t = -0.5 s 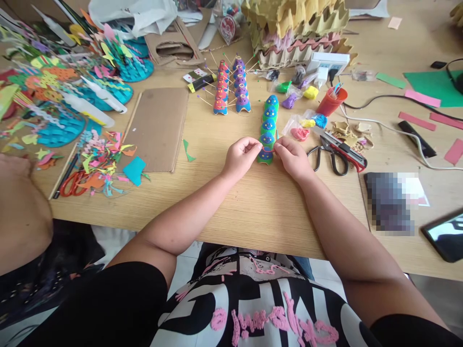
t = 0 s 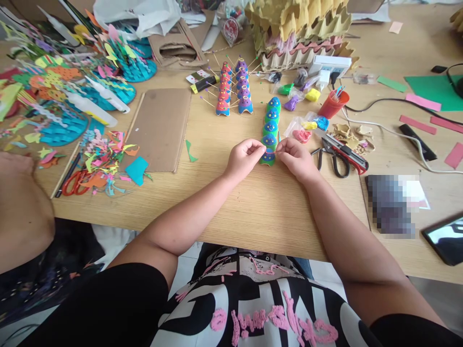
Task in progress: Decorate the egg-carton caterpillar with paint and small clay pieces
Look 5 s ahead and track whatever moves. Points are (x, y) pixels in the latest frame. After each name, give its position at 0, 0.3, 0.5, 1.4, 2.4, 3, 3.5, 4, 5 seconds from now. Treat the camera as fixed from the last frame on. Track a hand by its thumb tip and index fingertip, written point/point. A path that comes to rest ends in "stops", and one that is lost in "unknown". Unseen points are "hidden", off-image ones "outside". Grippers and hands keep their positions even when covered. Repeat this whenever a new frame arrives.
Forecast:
right hand: (273, 155)/(277, 151) (271, 152)/(277, 152) (271, 151)/(276, 152) (275, 141)/(276, 153) (268, 146)/(273, 151) (267, 148)/(271, 152) (268, 148)/(271, 152) (267, 148)/(271, 150) (277, 143)/(271, 155)

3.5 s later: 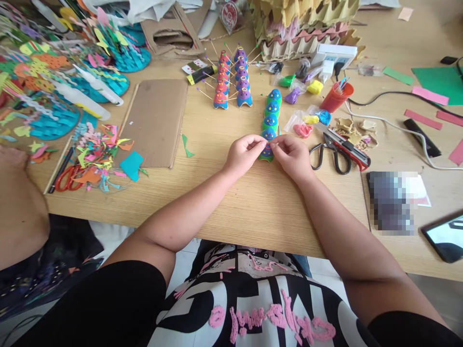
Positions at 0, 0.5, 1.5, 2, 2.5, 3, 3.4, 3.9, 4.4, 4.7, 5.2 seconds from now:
small pink clay piece: (268, 143) (269, 142) (270, 143) (271, 143) (270, 142) (274, 140) (272, 143) (271, 144) (292, 140) (286, 138) (283, 139)
left hand: (266, 141)/(267, 144) (266, 140)/(267, 144) (268, 135)/(268, 144) (268, 136)/(268, 144) (266, 135)/(266, 142) (266, 134)/(267, 143) (266, 136)/(269, 143) (264, 132)/(265, 140) (260, 133)/(264, 138) (261, 133)/(264, 138) (264, 135)/(265, 137)
right hand: (268, 143)/(270, 147) (267, 143)/(271, 145) (277, 138)/(270, 151) (277, 135)/(270, 149) (276, 136)/(269, 151) (280, 133)/(271, 145) (277, 134)/(273, 150) (278, 136)/(270, 152) (291, 134)/(289, 131) (286, 139)/(292, 134) (289, 127)/(292, 134)

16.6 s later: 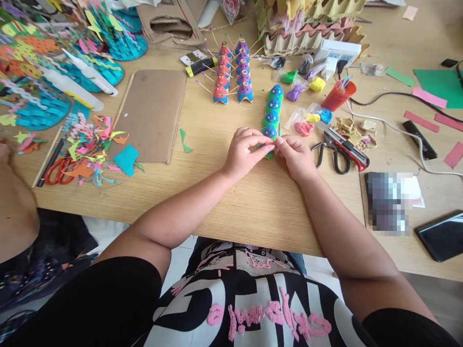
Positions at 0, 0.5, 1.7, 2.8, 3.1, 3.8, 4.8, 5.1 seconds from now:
small pink clay piece: (273, 144) (271, 144) (276, 140) (274, 142) (274, 143) (273, 142) (275, 141) (292, 138)
left hand: (274, 145)/(273, 143) (273, 144)/(271, 144) (259, 129)/(264, 130) (271, 142)/(269, 141) (273, 147)/(273, 141) (272, 144)/(272, 142) stops
right hand: (278, 136)/(276, 152) (275, 139)/(275, 152) (281, 135)/(280, 146) (276, 137)/(273, 151) (274, 139)/(275, 152) (273, 139)/(273, 150) (277, 136)/(278, 145) (293, 122)/(292, 136)

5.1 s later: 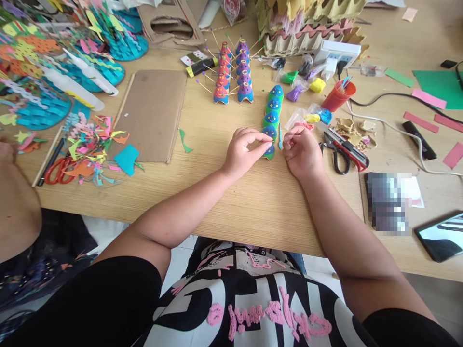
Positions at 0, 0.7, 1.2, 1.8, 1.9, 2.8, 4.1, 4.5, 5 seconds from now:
small pink clay piece: (292, 138) (274, 142) (274, 142) (279, 141) (277, 141) (280, 139) (278, 143) (276, 146) (271, 142)
right hand: (293, 123)/(292, 136) (276, 140)/(275, 147) (275, 142)/(274, 148) (283, 132)/(280, 148) (281, 134)/(278, 144) (283, 130)/(283, 142) (282, 131)/(280, 153) (286, 131)/(275, 150) (272, 142)/(273, 141)

